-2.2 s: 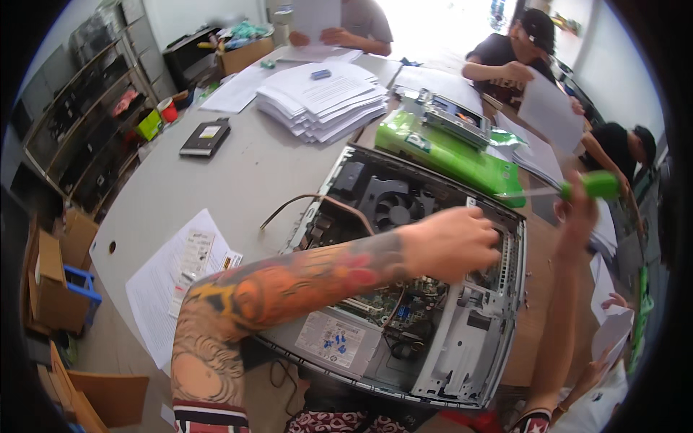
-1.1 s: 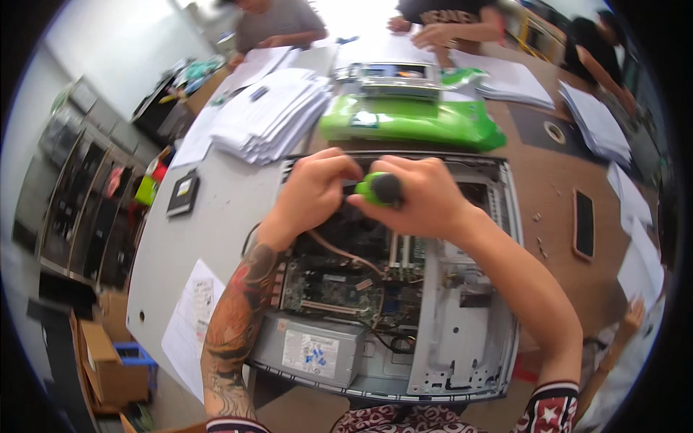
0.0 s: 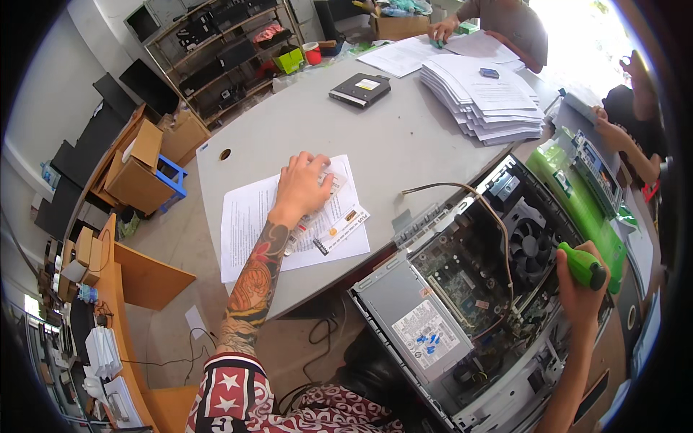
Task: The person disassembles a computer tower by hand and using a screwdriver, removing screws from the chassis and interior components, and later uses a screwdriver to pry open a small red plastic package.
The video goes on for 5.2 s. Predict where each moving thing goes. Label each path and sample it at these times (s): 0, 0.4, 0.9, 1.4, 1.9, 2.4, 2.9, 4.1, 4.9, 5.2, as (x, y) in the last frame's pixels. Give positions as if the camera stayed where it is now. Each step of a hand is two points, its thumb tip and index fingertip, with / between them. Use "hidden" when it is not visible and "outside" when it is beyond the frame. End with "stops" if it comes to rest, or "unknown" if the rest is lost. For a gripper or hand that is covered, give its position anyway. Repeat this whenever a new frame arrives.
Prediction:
green-handled screwdriver: (580, 265) (583, 265) (582, 262) (581, 263) (576, 263) (568, 259) (564, 256) (602, 260) (580, 268) (583, 272)
red stapler package card with white back: (310, 216) (311, 208) (288, 183) (280, 183) (275, 186) (272, 175) (257, 97) (530, 208) (534, 210) (536, 210)
left hand: (328, 175)/(326, 166) (306, 162)/(301, 153) (302, 182)/(297, 156) (303, 190)/(298, 158) (263, 193)/(276, 174) (264, 189)/(270, 161) (238, 98)/(259, 73) (507, 244)/(542, 186) (514, 237)/(541, 182) (512, 239)/(541, 181)
right hand: (561, 252)/(573, 266) (564, 250)/(574, 265) (563, 250)/(574, 261) (561, 252)/(573, 258) (556, 252)/(567, 258) (552, 253)/(567, 263) (549, 251)/(564, 262) (588, 251)/(587, 255) (563, 260)/(572, 265) (569, 261)/(575, 271)

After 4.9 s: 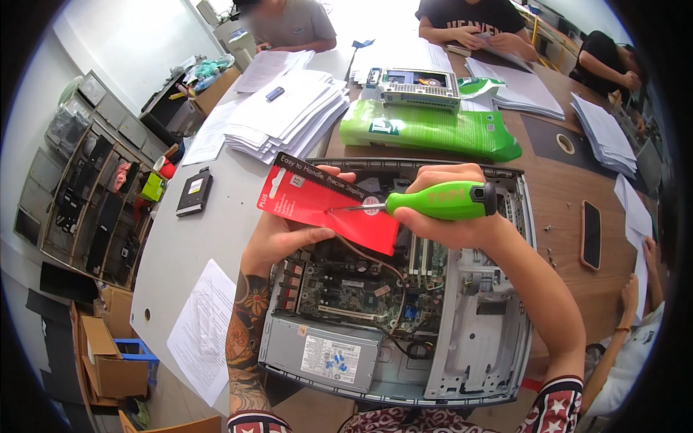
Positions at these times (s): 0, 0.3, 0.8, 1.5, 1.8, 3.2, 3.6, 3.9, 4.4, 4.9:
green-handled screwdriver: (424, 201) (433, 200) (428, 202) (424, 214) (417, 218) (415, 221) (413, 214) (413, 217) (407, 231) (412, 236)
red stapler package card with white back: (329, 206) (329, 204) (328, 202) (310, 204) (330, 227) (338, 209) (344, 212) (346, 214) (356, 225) (360, 227)
left hand: (338, 236)/(333, 167) (336, 240)/(332, 167) (337, 237)/(332, 163) (277, 228)/(338, 198) (318, 256)/(355, 204) (342, 226)/(323, 190) (346, 227)/(327, 195) (348, 230)/(330, 196) (362, 275)/(362, 186) (366, 264)/(368, 199)
right hand: (397, 214)/(413, 208) (407, 207)/(423, 207) (401, 211)/(396, 190) (391, 225)/(400, 178) (391, 220)/(396, 180) (391, 222)/(392, 190) (396, 208)/(395, 179) (396, 210)/(391, 181) (415, 223)/(379, 201) (402, 227)/(375, 207)

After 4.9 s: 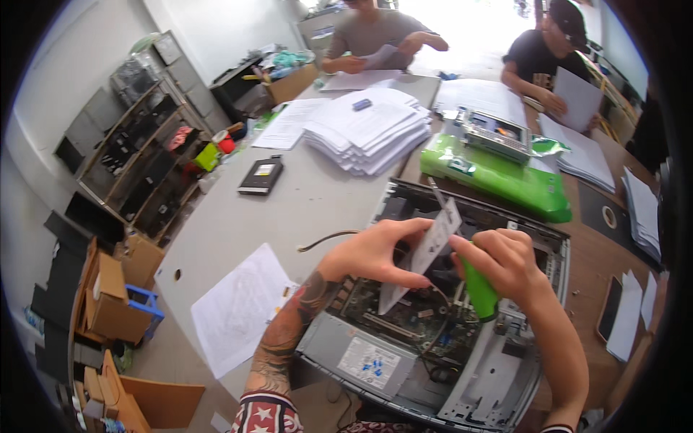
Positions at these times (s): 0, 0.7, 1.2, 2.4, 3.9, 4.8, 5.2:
green-handled screwdriver: (471, 271) (475, 275) (485, 270) (462, 309) (501, 230) (530, 255) (521, 257)
red stapler package card with white back: (426, 251) (405, 230) (406, 225) (372, 194) (440, 149) (402, 124) (403, 124)
left hand: (423, 286)/(437, 228) (402, 264)/(431, 211) (412, 253)/(411, 169) (334, 166)/(367, 164) (433, 122)/(445, 105) (462, 154)/(466, 144) (458, 149)/(461, 140)
right hand: (463, 261)/(450, 238) (456, 262)/(460, 248) (460, 260)/(471, 240) (453, 300)/(447, 295) (475, 230)/(495, 219) (504, 227)/(514, 218) (493, 232)/(505, 224)

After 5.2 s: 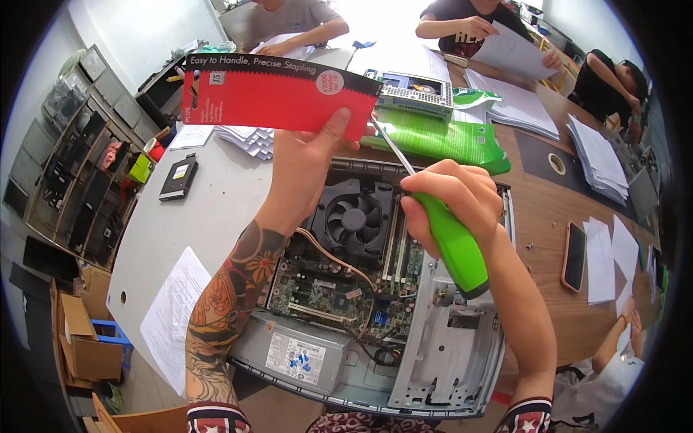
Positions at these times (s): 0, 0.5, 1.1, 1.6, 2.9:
green-handled screwdriver: (440, 219) (414, 223) (415, 221) (427, 225) (449, 190)
red stapler package card with white back: (279, 95) (280, 81) (278, 81) (278, 79) (337, 98)
left hand: (345, 108)/(352, 99) (337, 104)/(345, 104) (335, 108)/(342, 106) (335, 108)/(345, 109) (357, 150)/(365, 137)
right hand: (401, 195)/(409, 182) (390, 209)/(389, 191) (390, 207)/(387, 188) (390, 203)/(386, 187) (419, 167)/(426, 152)

